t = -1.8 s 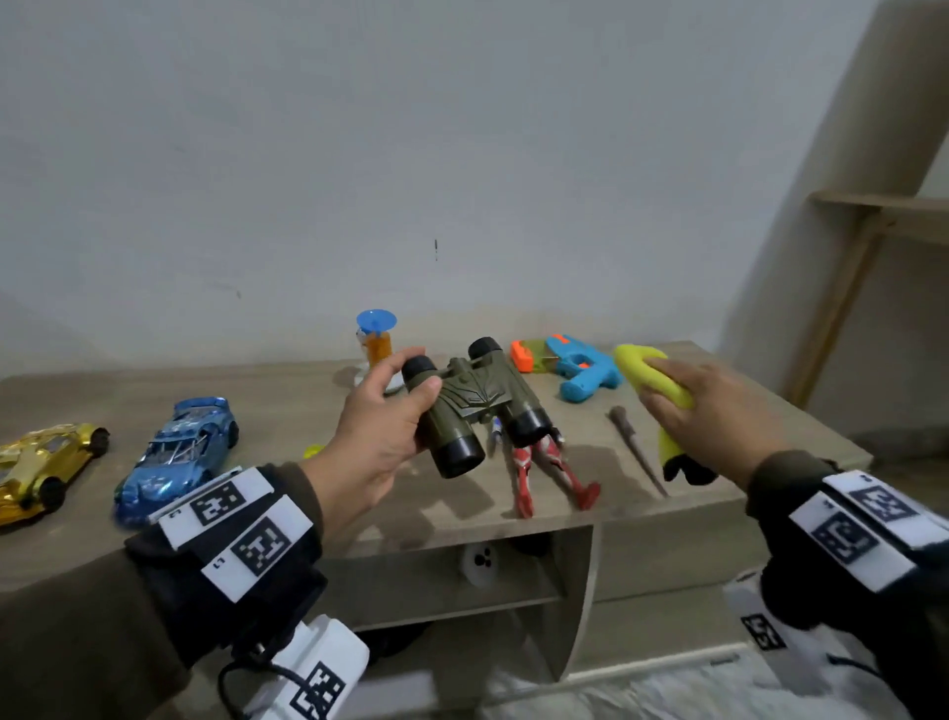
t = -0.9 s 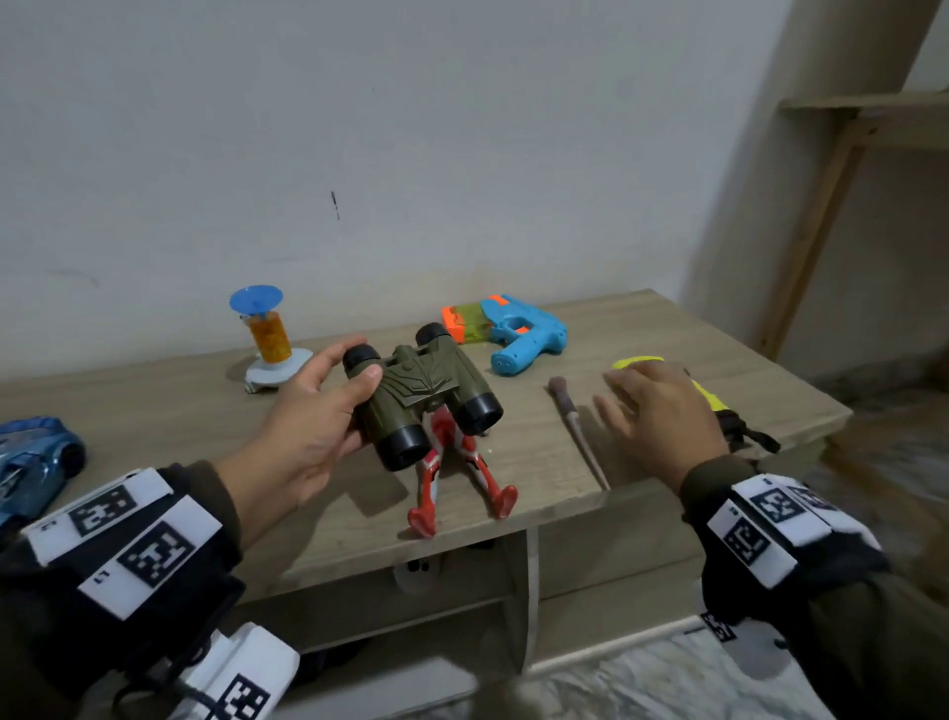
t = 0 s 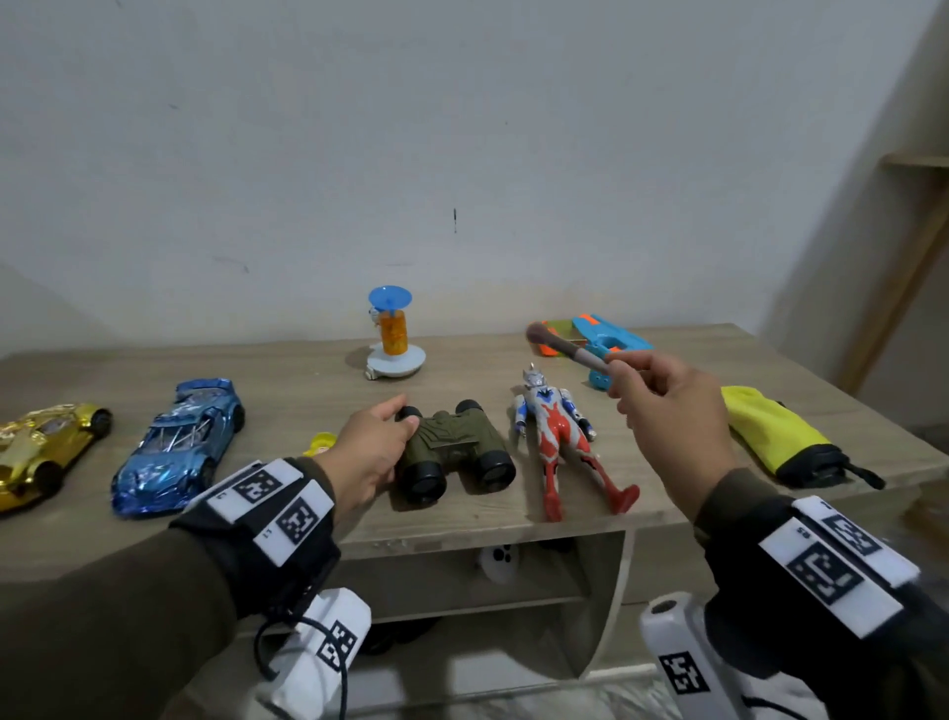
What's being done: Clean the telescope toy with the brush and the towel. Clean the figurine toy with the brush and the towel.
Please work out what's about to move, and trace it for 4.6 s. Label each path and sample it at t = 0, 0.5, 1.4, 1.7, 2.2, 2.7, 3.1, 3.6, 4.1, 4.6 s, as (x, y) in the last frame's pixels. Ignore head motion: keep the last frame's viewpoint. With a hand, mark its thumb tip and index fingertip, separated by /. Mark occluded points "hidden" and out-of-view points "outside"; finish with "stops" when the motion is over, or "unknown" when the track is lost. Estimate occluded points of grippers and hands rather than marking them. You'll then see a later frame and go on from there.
gray-brown makeup brush: (590, 359) (455, 366) (397, 396) (382, 385) (371, 459) (376, 375) (430, 391) (392, 368) (440, 412) (716, 428)
small yellow-haired doll figurine: (320, 442) (320, 442) (297, 456) (289, 444) (307, 433) (303, 435) (290, 441) (296, 430) (335, 425) (509, 415)
left hand: (413, 414)/(409, 388) (340, 386)/(347, 379) (294, 442)/(295, 439) (291, 428)/(282, 423) (307, 417)/(301, 417) (303, 419)/(295, 418) (291, 423)/(284, 424) (292, 408)/(284, 401) (329, 402)/(320, 398) (487, 398)/(488, 394)
right hand: (614, 360)/(602, 361) (480, 364)/(467, 362) (411, 380)/(397, 380) (403, 362)/(382, 371) (375, 404)/(373, 436) (400, 360)/(373, 373) (445, 317)/(430, 360) (420, 337)/(387, 358) (473, 350)/(445, 392) (732, 432)/(727, 415)

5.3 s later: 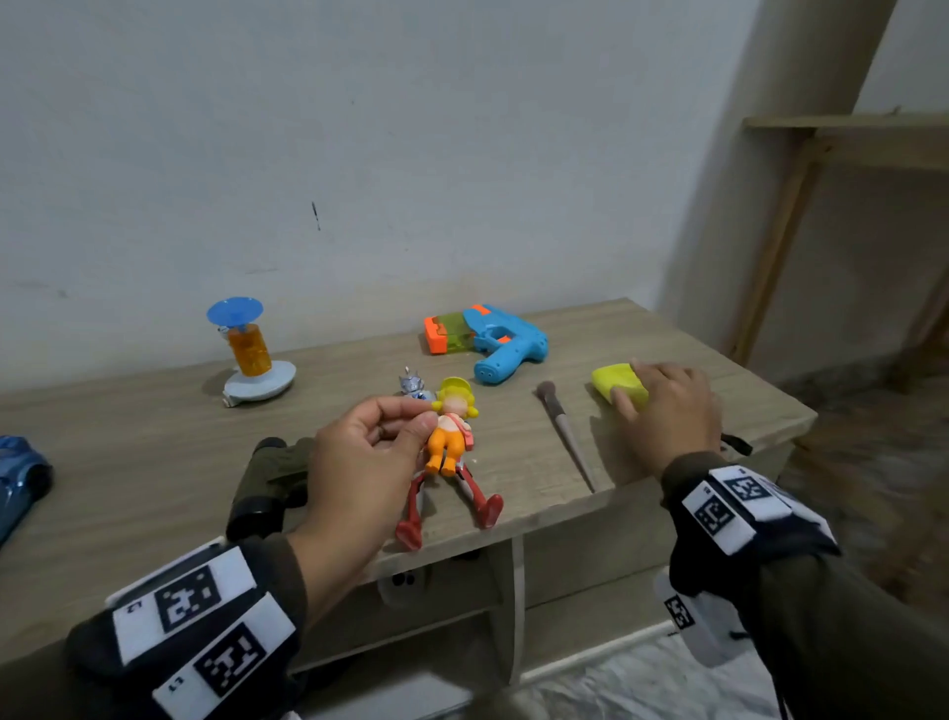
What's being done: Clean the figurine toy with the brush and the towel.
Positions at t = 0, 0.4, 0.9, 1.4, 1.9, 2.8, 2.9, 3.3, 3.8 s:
yellow towel with black edge: (629, 387) (598, 371) (198, 549) outside hidden (618, 397) (615, 400) (634, 400) (634, 400)
gray-brown makeup brush: (565, 434) (565, 434) (565, 434) (565, 434) (565, 434) (565, 434) (565, 434) (565, 434) (542, 391)
small yellow-haired doll figurine: (449, 426) (429, 426) (231, 440) (71, 446) (60, 469) (401, 417) (418, 415) (429, 417) (326, 431)
left hand: (428, 412)/(429, 404) (410, 409)/(411, 401) (210, 422)/(198, 417) (40, 429)/outside (30, 453)/outside (375, 402)/(373, 395) (395, 397)/(395, 389) (410, 403)/(410, 394) (300, 420)/(297, 411)
right hand: (616, 389)/(633, 365) (590, 367)/(598, 343) (284, 540)/(262, 490) (157, 599)/(144, 536) (44, 592)/(33, 528) (628, 415)/(631, 391) (621, 425)/(626, 403) (586, 403)/(600, 397) (557, 402)/(545, 392)

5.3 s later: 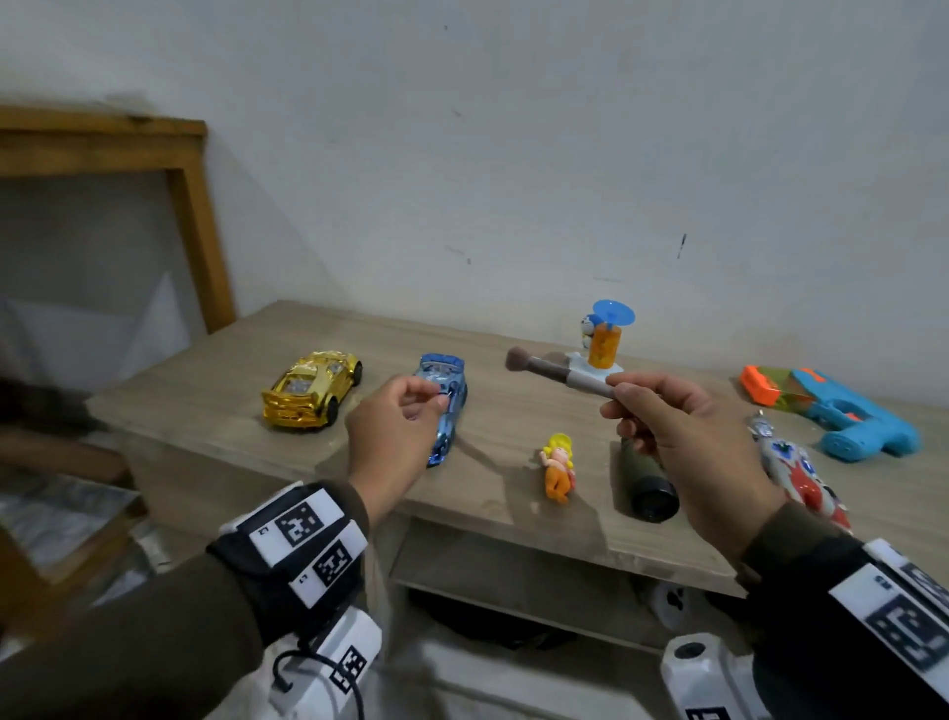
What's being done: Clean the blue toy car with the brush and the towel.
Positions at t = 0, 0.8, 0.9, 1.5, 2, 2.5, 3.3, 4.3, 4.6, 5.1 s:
gray-brown makeup brush: (590, 383) (549, 398) (550, 400) (586, 400) (697, 443) (697, 470) (686, 448) (612, 523) (636, 524) (646, 493)
blue toy car: (443, 401) (439, 411) (441, 411) (450, 423) (497, 462) (527, 462) (539, 466) (507, 442) (502, 435) (504, 434)
left hand: (444, 394)/(440, 385) (435, 403)/(417, 390) (434, 402)/(421, 392) (427, 421)/(426, 386) (473, 500)/(460, 417) (512, 506)/(501, 420) (534, 518)/(506, 429) (499, 480)/(461, 403) (492, 480)/(460, 402) (494, 481)/(467, 397)
right hand: (623, 385)/(604, 379) (576, 397)/(560, 391) (577, 398)/(561, 392) (617, 406)/(597, 402) (753, 443)/(710, 427) (750, 429)/(714, 453) (725, 439)/(685, 451) (638, 485)/(606, 510) (667, 474)/(633, 508) (699, 458)/(660, 488)

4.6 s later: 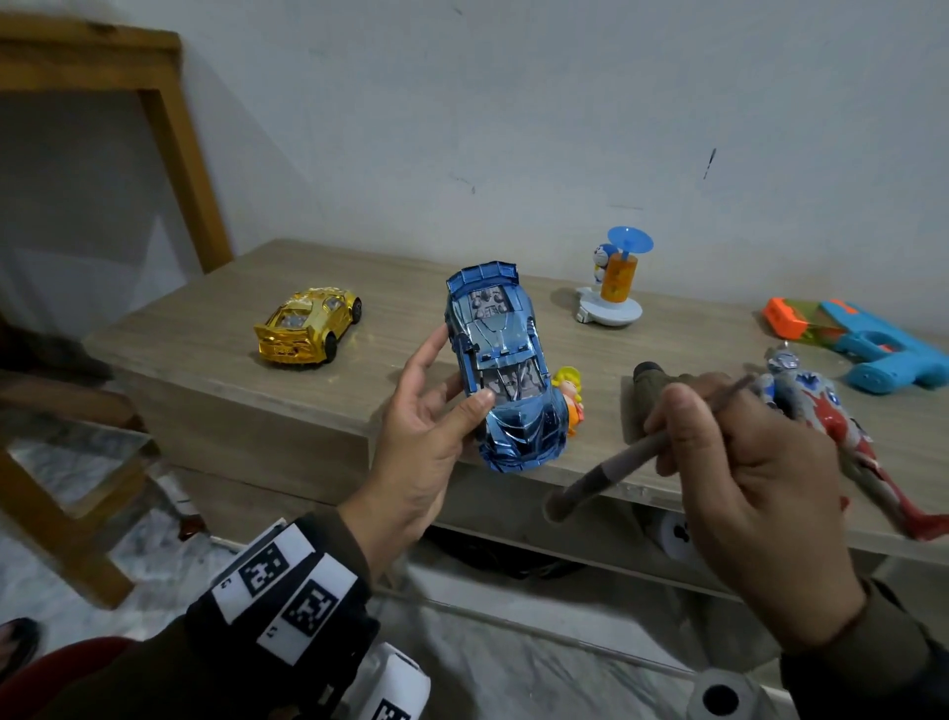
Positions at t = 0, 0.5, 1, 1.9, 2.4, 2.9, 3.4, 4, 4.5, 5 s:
yellow towel with black edge: hidden hidden hidden hidden hidden outside outside outside outside (689, 189)
gray-brown makeup brush: (645, 450) (658, 418) (728, 412) (627, 421) (716, 377) outside outside outside stops
blue toy car: (504, 367) (507, 366) (529, 383) (543, 397) (553, 405) (721, 318) (896, 351) (928, 378) (794, 326) (601, 304)
left hand: (491, 409)/(456, 328) (493, 410)/(464, 323) (513, 426)/(482, 335) (546, 457)/(529, 363) (539, 437)/(516, 357) (695, 331)/(666, 267) (867, 363)/(845, 294) (905, 394)/(889, 319) (762, 353)/(747, 277) (595, 342)/(565, 248)
right hand: (682, 390)/(643, 430) (720, 371)/(674, 407) (812, 340)/(740, 379) (683, 386)/(626, 407) (781, 369)/(722, 371) outside outside outside outside (717, 225)/(693, 183)

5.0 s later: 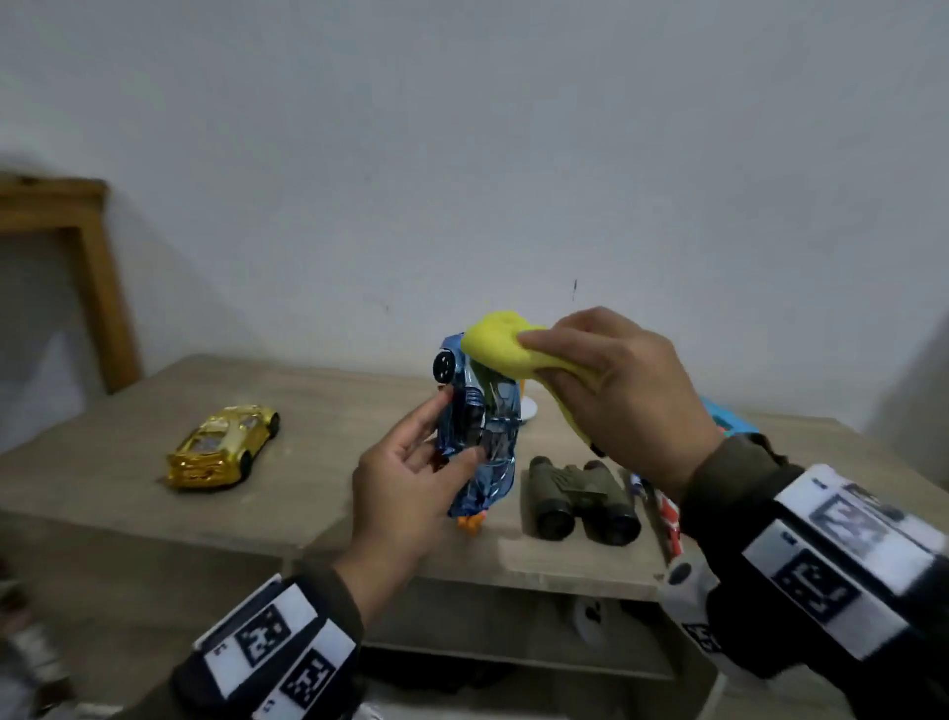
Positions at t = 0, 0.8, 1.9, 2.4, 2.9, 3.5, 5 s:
yellow towel with black edge: (519, 350) (431, 414) (457, 425) (599, 453) (872, 499) (850, 506) (850, 506)
gray-brown makeup brush: (780, 526) (780, 526) (780, 526) (780, 526) (780, 526) (780, 526) (424, 383)
blue toy car: (479, 423) (383, 419) (410, 421) (528, 421) (711, 448) (735, 466) (354, 476)
left hand: (478, 454)/(448, 382) (372, 428)/(349, 387) (399, 451)/(369, 386) (509, 435)/(486, 387) (681, 458)/(665, 405) (708, 471)/(694, 425) (338, 469)/(331, 445)
right hand: (545, 370)/(526, 342) (461, 442)/(430, 420) (472, 447)/(444, 433) (608, 473)/(585, 447) (893, 516)/(885, 493) (796, 512)/(806, 497) (449, 381)/(438, 378)

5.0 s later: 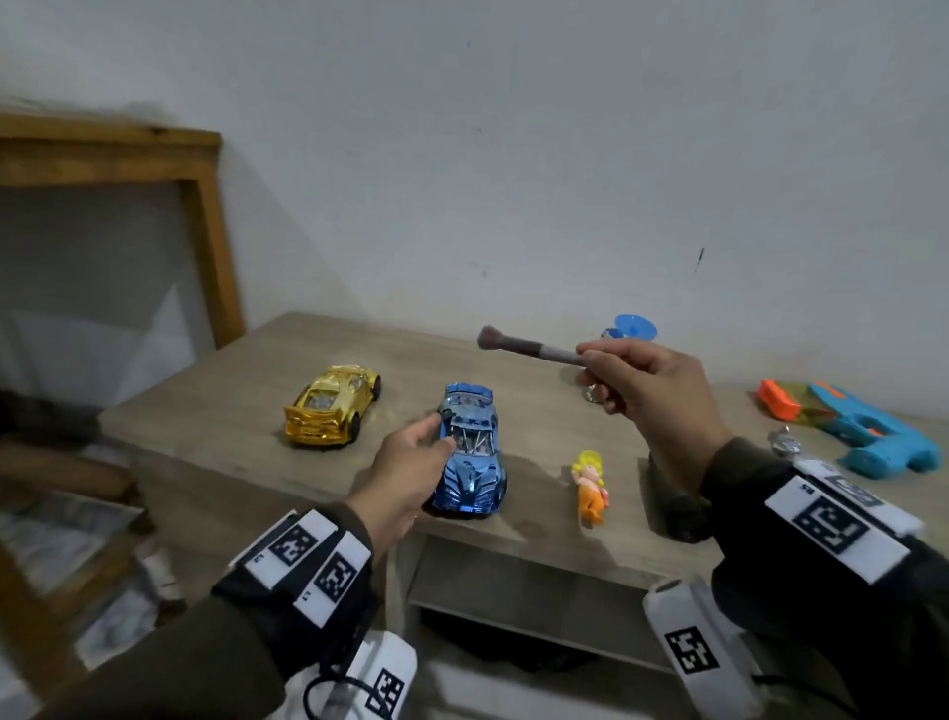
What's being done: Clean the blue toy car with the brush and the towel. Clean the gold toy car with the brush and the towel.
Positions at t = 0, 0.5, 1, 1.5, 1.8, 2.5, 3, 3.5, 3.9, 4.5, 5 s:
gray-brown makeup brush: (564, 355) (496, 364) (473, 372) (507, 362) (642, 354) (857, 417) (853, 447) (848, 411) (806, 458) (788, 463) (820, 422)
gold toy car: (332, 405) (332, 405) (334, 391) (343, 373) (465, 359) (639, 456) (643, 448) (662, 452) (664, 461) (668, 462) (694, 460)
left hand: (451, 439)/(440, 413) (346, 377)/(311, 358) (348, 402)/(305, 402) (334, 393)/(295, 368) (421, 401)/(400, 350) (578, 500)/(581, 415) (577, 491)/(583, 409) (596, 491)/(600, 406) (614, 500)/(605, 411) (631, 504)/(620, 410) (651, 504)/(638, 406)
right hand: (591, 355)/(579, 351) (520, 359)/(508, 356) (498, 367)/(485, 364) (530, 360)/(518, 357) (666, 359)/(650, 352) (926, 408)/(875, 409) (906, 398)/(871, 426) (917, 389)/(863, 405) (863, 403)/(807, 436) (843, 405)/(786, 434) (902, 394)/(827, 417)

